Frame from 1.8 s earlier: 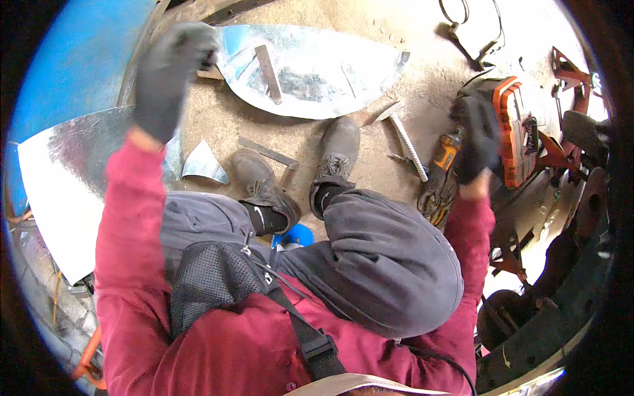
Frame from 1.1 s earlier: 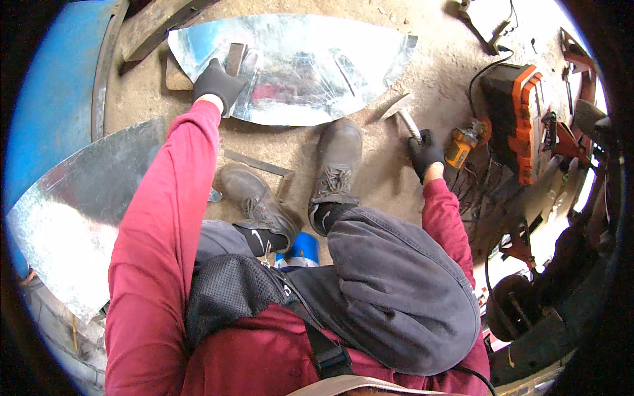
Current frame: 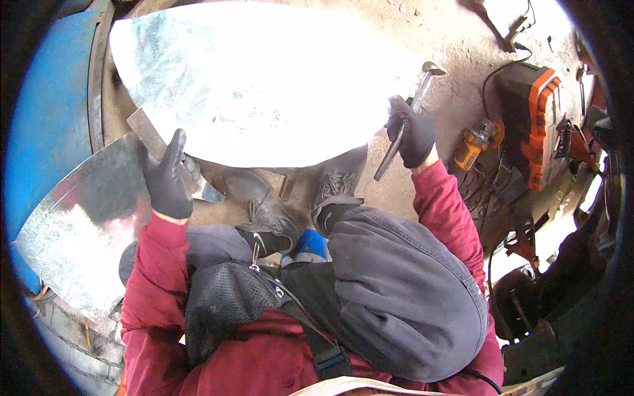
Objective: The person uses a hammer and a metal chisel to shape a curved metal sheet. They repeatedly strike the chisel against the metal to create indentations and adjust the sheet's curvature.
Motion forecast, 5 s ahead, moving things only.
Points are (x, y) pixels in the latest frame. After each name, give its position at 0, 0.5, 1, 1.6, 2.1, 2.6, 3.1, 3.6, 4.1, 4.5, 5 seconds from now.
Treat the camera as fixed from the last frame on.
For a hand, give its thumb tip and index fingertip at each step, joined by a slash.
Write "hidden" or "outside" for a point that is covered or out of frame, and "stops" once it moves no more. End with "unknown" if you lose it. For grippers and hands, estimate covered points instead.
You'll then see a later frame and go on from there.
curved embossed metal sheet: (266, 85) (268, 102) (267, 102) (277, 87) (288, 96) stops
metal hammer: (412, 107) (409, 111) (408, 108) (393, 96) (435, 119) (451, 124) (427, 141) (390, 131) (365, 119) (435, 140) (409, 102)
flat metal chisel: (158, 147) (163, 175) (166, 172) (189, 122) (277, 55) (289, 49) (294, 51) (310, 58) (297, 46) (314, 48) (286, 32)
left hand: (186, 148)/(182, 135) (179, 159)/(175, 165) (180, 160)/(183, 164) (186, 114)/(196, 112) (287, 64)/(282, 62) (302, 63)/(291, 59) (306, 65)/(292, 66) (319, 66)/(311, 54) (306, 57)/(301, 51) (317, 60)/(311, 51) (293, 44)/(283, 39)
right hand: (395, 100)/(391, 110) (391, 104)/(386, 116) (388, 102)/(384, 114) (373, 93)/(374, 102) (423, 125)/(424, 121) (443, 144)/(440, 128) (437, 161)/(449, 118) (417, 159)/(417, 113) (393, 146)/(392, 107) (437, 151)/(460, 103) (393, 121)/(400, 132)

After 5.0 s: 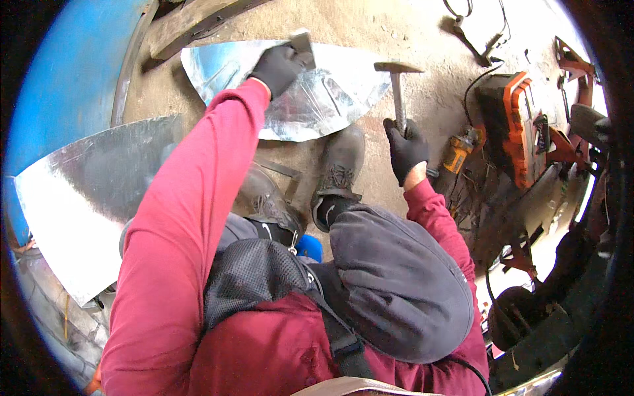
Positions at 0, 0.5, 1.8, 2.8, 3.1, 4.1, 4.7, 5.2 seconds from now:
curved embossed metal sheet: (293, 89) (291, 86) (293, 109) stops
metal hammer: (399, 102) (385, 87) (393, 87) (465, 20) (371, 58) (408, 45) (409, 54) (396, 69)
flat metal chisel: (302, 49) (265, 49) (305, 61) (323, 64) (317, 60) (320, 61) (326, 61) (325, 64)
left hand: (309, 58)/(300, 55) (267, 50)/(262, 48) (311, 69)/(302, 70) (323, 69)/(319, 60) (323, 66)/(316, 63) (319, 68)/(324, 63) (323, 70)/(327, 62) (326, 71)/(334, 67)
right hand: (387, 123)/(394, 134) (365, 99)/(366, 96) (390, 113)/(397, 105) (440, 94)/(456, 49) (392, 103)/(390, 65) (420, 94)/(428, 57) (421, 99)/(428, 63) (410, 113)/(413, 76)

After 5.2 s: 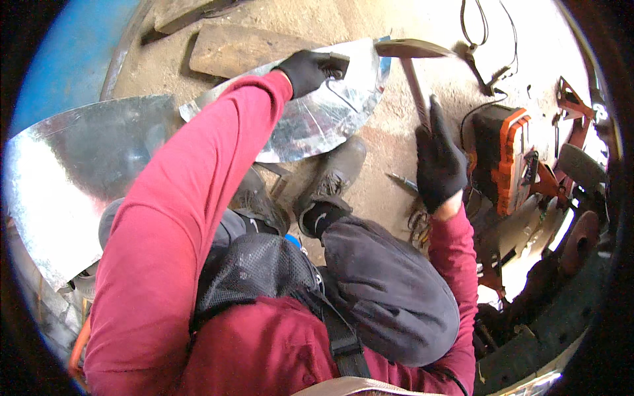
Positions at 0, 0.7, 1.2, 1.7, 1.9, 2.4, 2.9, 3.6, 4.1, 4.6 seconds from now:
curved embossed metal sheet: (299, 109) (299, 109) (299, 98) (285, 100) (278, 105) (283, 102) stops
metal hammer: (416, 89) (391, 114) (372, 108) (375, 99) (359, 102) (382, 104) (364, 105) (357, 114) (362, 107) (385, 46)
flat metal chisel: (338, 65) (254, 61) (228, 78) (210, 77) (199, 97) (271, 49) (299, 48) (303, 49) (299, 48) (313, 51)
left hand: (338, 72)/(346, 70) (257, 65)/(244, 64) (228, 78)/(223, 77) (208, 74)/(213, 79) (196, 95)/(197, 92) (279, 56)/(269, 58) (305, 57)/(288, 60) (307, 54)/(299, 51) (301, 56)/(292, 53) (307, 57)/(309, 52)
right hand: (420, 134)/(432, 100) (376, 132)/(382, 133) (354, 121)/(355, 118) (358, 103)/(355, 100) (344, 107)/(342, 105) (372, 132)/(372, 128) (367, 130)/(376, 125) (364, 137)/(370, 118) (372, 133)/(376, 117) (397, 99)/(404, 68)

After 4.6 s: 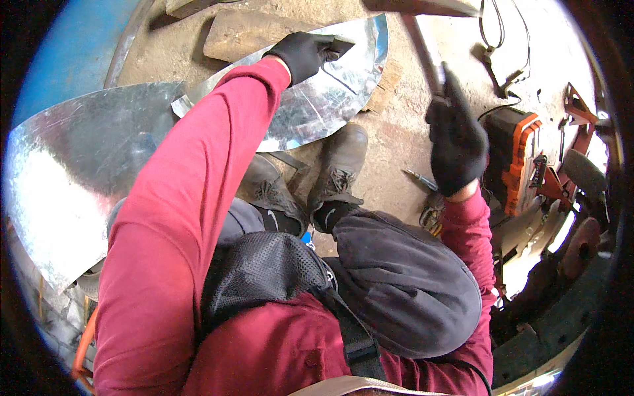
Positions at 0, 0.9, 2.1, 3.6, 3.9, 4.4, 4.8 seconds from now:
metal hammer: (424, 51) (405, 69) (409, 80) (430, 87) (430, 108) (419, 140) (415, 144)
flat metal chisel: (339, 47) (341, 47) (356, 54) (374, 56) (325, 42) (265, 68) (212, 58)
left hand: (333, 52)/(334, 47) (339, 54)/(344, 49) (351, 59)/(357, 55) (370, 67)/(367, 59) (331, 54)/(319, 55) (263, 67)/(266, 65) (219, 60)/(210, 58)
right hand: (433, 105)/(442, 75) (418, 114)/(426, 85) (423, 124)/(432, 97) (431, 133)/(443, 109) (430, 141)/(436, 126) (412, 161)/(412, 156) (411, 154)/(420, 148)

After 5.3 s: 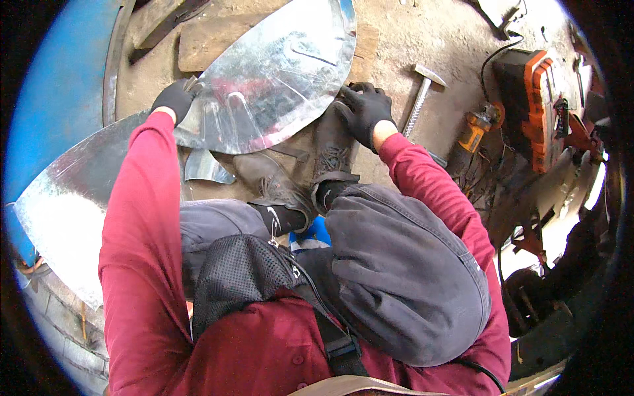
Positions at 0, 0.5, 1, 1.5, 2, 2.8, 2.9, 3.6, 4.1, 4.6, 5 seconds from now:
curved embossed metal sheet: (269, 79) (271, 97) (270, 110) (256, 129) (263, 116) (279, 106) stops
metal hammer: (418, 102) (418, 102) (418, 102) (418, 102) (418, 102) (478, 100) (473, 99) (384, 60) (380, 64) (398, 59) (436, 35)
flat metal chisel: (191, 84) (205, 131) (202, 133) (205, 122) (191, 114) (317, 43) (320, 55) (332, 48) (325, 49) (340, 48) (321, 44)
left hand: (201, 85)/(191, 84) (209, 127)/(198, 136) (213, 136)/(201, 139) (218, 132)/(197, 135) (210, 121)/(187, 112) (325, 55)/(328, 46) (324, 59)/(327, 51) (327, 56)/(329, 48) (329, 55)/(332, 51) (333, 54)/(339, 48) (318, 52)/(329, 47)
right hand: (338, 105)/(342, 94) (347, 91)/(355, 78) (405, 130)/(427, 115) (426, 159)/(430, 160) (426, 158)/(429, 156) (462, 137)/(453, 129) (463, 137)/(457, 127) (405, 118)/(403, 77) (405, 108)/(402, 73) (414, 110)/(415, 73) (446, 104)/(463, 57)

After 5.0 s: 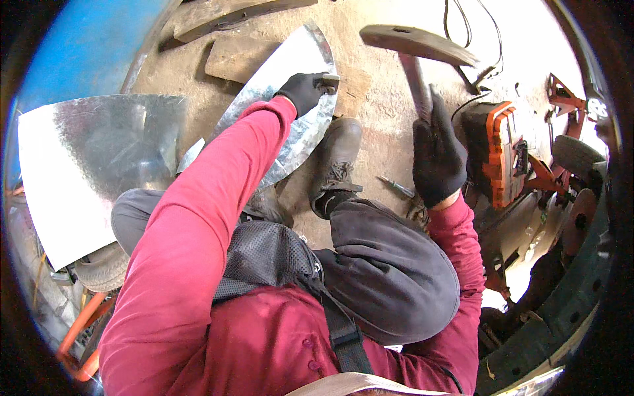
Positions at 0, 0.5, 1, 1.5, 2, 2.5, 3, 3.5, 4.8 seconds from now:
curved embossed metal sheet: (292, 114) (292, 114) (292, 114) (292, 114) (298, 85) (340, 46) (405, 30) (439, 47) (379, 95)
metal hammer: (416, 84) (385, 98) (395, 104) (407, 147) stops
flat metal chisel: (329, 81) (336, 80) (308, 77) (271, 123) (292, 156) (234, 60) (271, 13) hidden (273, 120)
thick wooden beam: (238, 13) (238, 13) (238, 13) (238, 13) (238, 13) (238, 13) (238, 13) (251, 3) (264, 123)
left hand: (325, 87)/(334, 85) (334, 89)/(340, 84) (312, 83)/(308, 78) (286, 135)/(269, 130) (291, 158)/(288, 127) (262, 65)/(269, 61) (295, 15)/(287, 13) (266, 18)/outside (279, 136)/(268, 100)
right hand: (414, 127)/(428, 96) (391, 135)/(396, 108) (401, 137)/(405, 115) (372, 123)/(373, 119) (331, 94)/(327, 108) (365, 74)/(355, 80) (436, 58)/(410, 66) (476, 65)/(461, 72) (387, 69)/(401, 85)

